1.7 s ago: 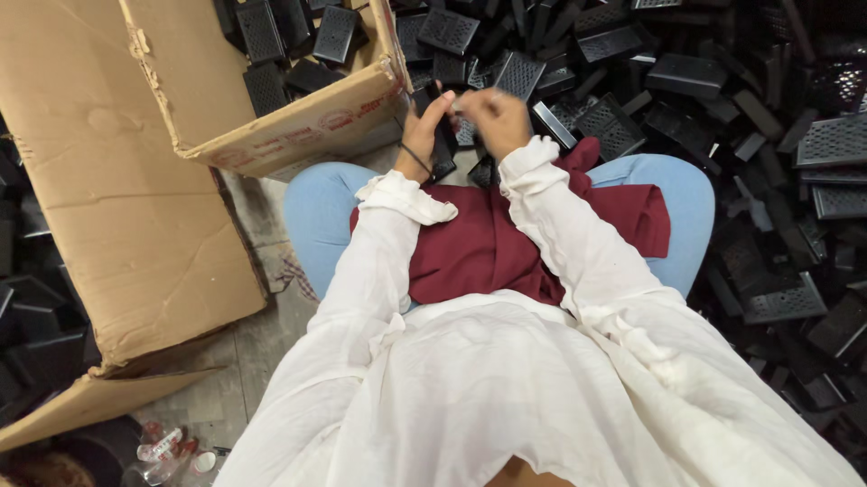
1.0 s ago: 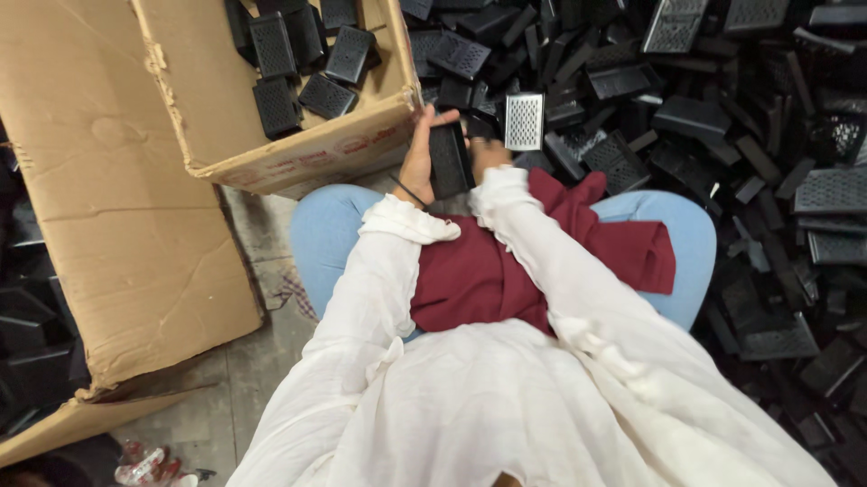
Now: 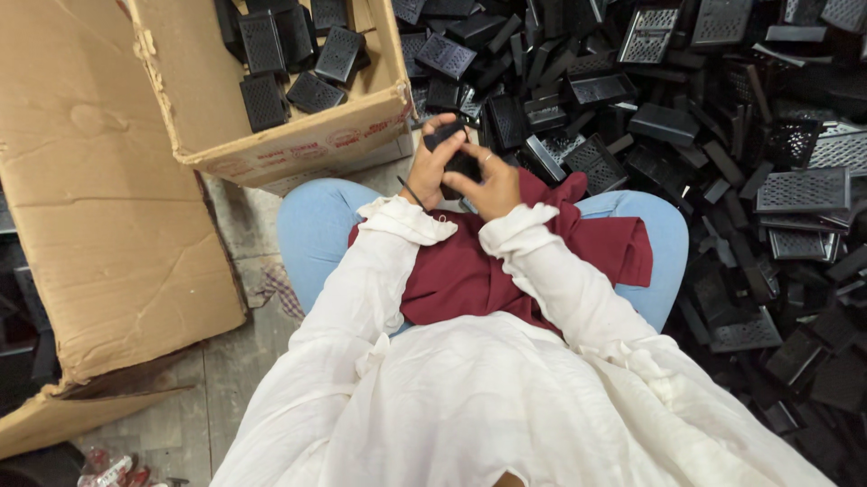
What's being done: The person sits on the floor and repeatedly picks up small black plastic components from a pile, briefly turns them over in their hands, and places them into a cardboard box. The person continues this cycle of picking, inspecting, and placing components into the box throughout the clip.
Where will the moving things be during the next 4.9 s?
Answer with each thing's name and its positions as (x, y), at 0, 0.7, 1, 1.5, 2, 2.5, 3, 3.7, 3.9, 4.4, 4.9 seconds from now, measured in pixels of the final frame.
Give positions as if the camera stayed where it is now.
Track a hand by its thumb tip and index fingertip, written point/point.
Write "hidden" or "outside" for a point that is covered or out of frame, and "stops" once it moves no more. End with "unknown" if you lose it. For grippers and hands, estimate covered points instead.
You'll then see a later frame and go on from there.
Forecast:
black perforated plastic case half: (450, 156) (489, 118) hidden hidden hidden hidden hidden hidden hidden hidden hidden
black perforated plastic case half: (459, 158) (492, 119) hidden hidden hidden hidden hidden hidden hidden hidden hidden
black perforated plastic case half: hidden hidden (461, 157) (470, 130) (451, 167) (457, 168) (458, 159) (449, 156) (458, 145) hidden hidden
black perforated plastic case half: hidden hidden hidden (509, 108) (500, 115) (469, 141) (474, 161) (453, 155) (462, 146) hidden hidden
left hand: (457, 134)/(452, 115) (485, 159)/(480, 150) (387, 22)/(431, 35) (441, 109)/(459, 118) (450, 120)/(453, 118) (468, 131)/(472, 134) (415, 105)/(465, 115) (452, 127)/(457, 106) (467, 133)/(473, 129) (404, 22)/(458, 52) (480, 95)/(456, 77)
right hand: (449, 177)/(463, 145) (517, 147)/(521, 131) (462, 154)/(482, 126) (480, 138)/(472, 132) (484, 142)/(492, 111) (464, 156)/(488, 122) (454, 175)/(466, 149) (476, 164)/(470, 153) (488, 159)/(484, 150) (485, 152)/(485, 142) (500, 122)/(498, 115)

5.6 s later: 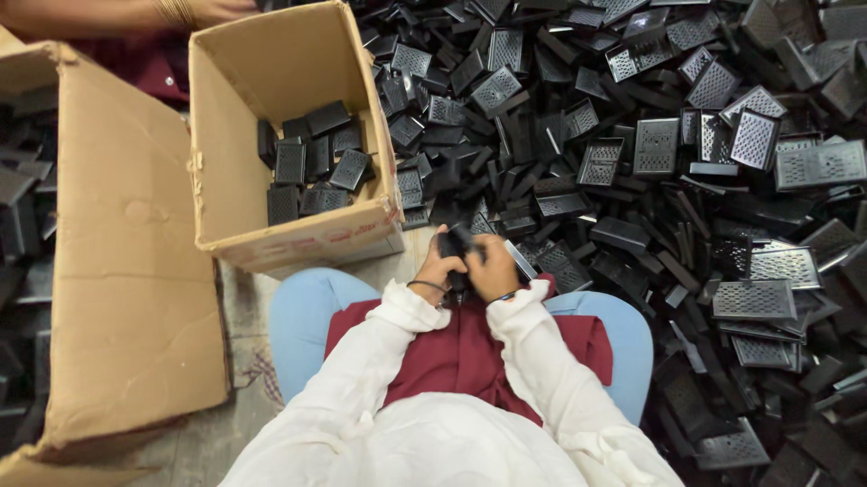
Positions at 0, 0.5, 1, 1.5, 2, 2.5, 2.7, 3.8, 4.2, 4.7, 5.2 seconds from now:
black perforated plastic case half: (466, 243) (440, 263) (437, 275) (458, 237) (261, 96) hidden hidden hidden hidden hidden hidden
black perforated plastic case half: (451, 257) (427, 266) (428, 272) (455, 239) (259, 96) hidden hidden hidden hidden hidden hidden
black perforated plastic case half: hidden hidden hidden hidden hidden hidden hidden (463, 229) (450, 249) (438, 258) (433, 250)
left hand: (463, 262)/(447, 225) (394, 235)/(423, 236) (436, 246)/(431, 235) (455, 262)/(454, 252) (319, 144)/(359, 151) (434, 224)/(434, 224) (432, 225)/(434, 224) (431, 223)/(428, 226) (447, 232)/(450, 234) (412, 209)/(440, 225) (433, 230)/(430, 215)
right hand: (472, 252)/(476, 241) (435, 279)/(441, 257) (429, 287)/(435, 263) (475, 259)/(476, 249) (496, 254)/(504, 244) (427, 181)/(420, 159) (428, 173)/(424, 160) (475, 233)/(475, 226) (455, 249)/(474, 230) (431, 268)/(442, 248) (444, 257)/(451, 238)

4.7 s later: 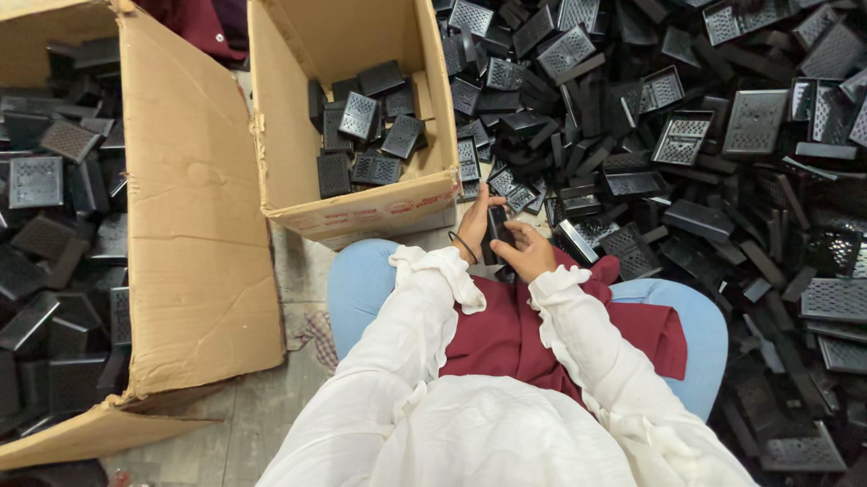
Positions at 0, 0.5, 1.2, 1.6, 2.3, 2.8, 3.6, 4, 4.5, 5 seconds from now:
black perforated plastic case half: (525, 253) (525, 253) (525, 253) (519, 254) (487, 236) (475, 234) (487, 236) (492, 229) (493, 227) (447, 108)
black perforated plastic case half: hidden hidden hidden hidden (514, 275) (508, 268) (521, 223) (506, 236) (502, 230) (468, 117)
left hand: (480, 181)/(506, 198) (501, 205)/(497, 188) (473, 131)/(479, 140) (503, 209)/(498, 202) (496, 207)/(504, 199) (487, 199)/(481, 197) (490, 198)/(509, 207) (477, 193)/(504, 194) (489, 201)/(503, 197) (469, 159)/(443, 164)
right hand: (495, 245)/(505, 223) (510, 233)/(517, 214) (570, 216)/(583, 202) (517, 284)/(507, 248) (513, 245)/(529, 222) (520, 274)/(518, 253) (507, 242)/(529, 217) (490, 256)/(505, 230) (521, 243)/(521, 232) (553, 241)/(562, 219)

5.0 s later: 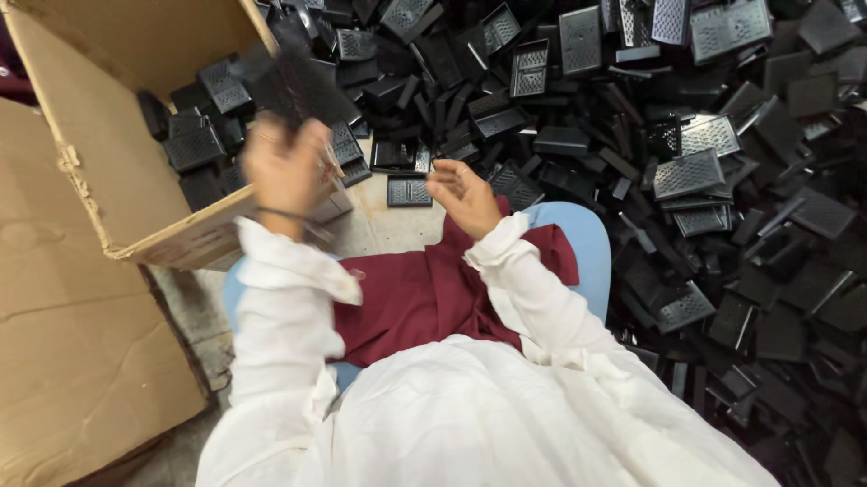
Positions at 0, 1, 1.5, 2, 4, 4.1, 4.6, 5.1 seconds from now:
maroon cloth: (433, 298) (439, 307) (435, 341) (467, 435) (451, 338) stops
left hand: (319, 129)/(296, 141) (372, 312)/(333, 298) (403, 333)/(389, 302) (412, 329)/(405, 277) (408, 130)/(405, 138) (412, 184)/(408, 196) (375, 205)/(350, 181) (380, 202)/(371, 189)
right hand: (434, 190)/(438, 168) (484, 288)/(496, 245) (495, 311)/(513, 270) (525, 351)/(570, 265) (483, 229)/(478, 214) (477, 225)/(472, 216) (447, 244)/(445, 231) (462, 210)/(478, 185)

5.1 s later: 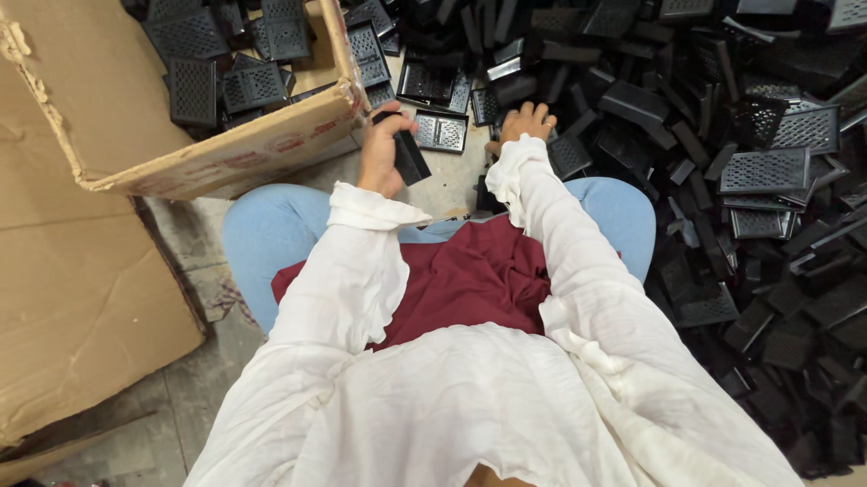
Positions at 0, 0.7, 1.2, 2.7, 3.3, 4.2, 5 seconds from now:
black perforated plastic case half: (404, 149) (405, 153) (415, 159) (429, 137) (433, 123) hidden hidden
black perforated plastic case half: hidden hidden (498, 118) (440, 143) (437, 123) hidden hidden
left hand: (404, 121)/(395, 103) (416, 119)/(405, 107) (432, 121)/(426, 124) (444, 132)/(434, 102) (420, 90)/(416, 90) (425, 158)/(412, 142) (363, 106)/(403, 95)
right hand: (492, 144)/(515, 116) (516, 106)/(519, 90) (507, 112)/(512, 104) (430, 169)/(440, 126) (473, 134)/(465, 123) (434, 179)/(434, 123) (430, 161)/(440, 125)

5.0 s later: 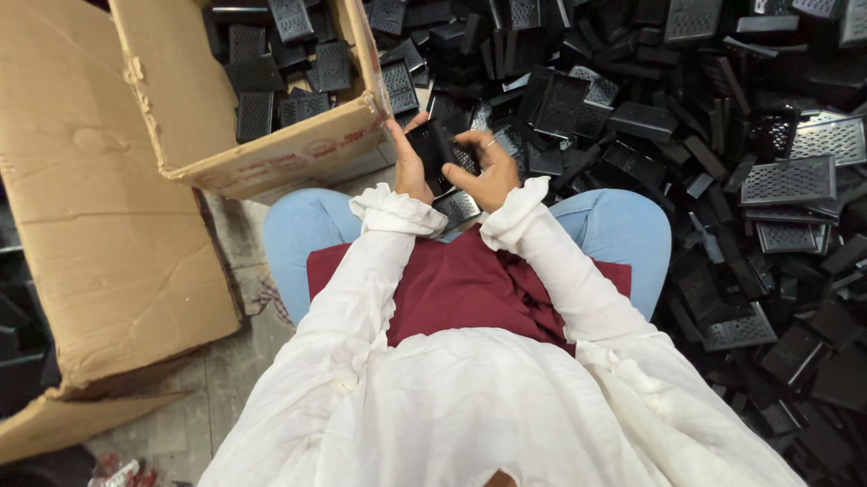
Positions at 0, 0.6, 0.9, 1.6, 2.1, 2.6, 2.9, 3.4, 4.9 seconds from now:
black perforated plastic case half: (429, 154) (444, 148) (446, 144) (387, 65) hidden hidden hidden hidden hidden
black perforated plastic case half: (458, 158) (459, 153) (455, 151) (393, 67) hidden hidden hidden hidden hidden
black perforated plastic case half: (457, 208) (457, 208) (457, 208) (457, 208) (446, 195) (429, 164) (429, 171) (448, 178) (442, 152)
black perforated plastic case half: hidden hidden hidden hidden hidden hidden (514, 124) (465, 140) (453, 155)
left hand: (389, 125)/(426, 117) (406, 122)/(440, 114) (438, 131)/(444, 113) (430, 93)/(412, 77) (436, 142)/(411, 122) (441, 132)/(428, 124) (444, 151)/(433, 134) (441, 126)/(469, 154) (449, 133)/(447, 116)
right hand: (444, 171)/(455, 140) (448, 180)/(455, 146) (444, 179)/(452, 142) (479, 151)/(475, 139) (455, 207)/(456, 197) (475, 150)/(484, 133) (502, 125)/(502, 114) (483, 157)/(484, 143) (471, 163)/(470, 144)

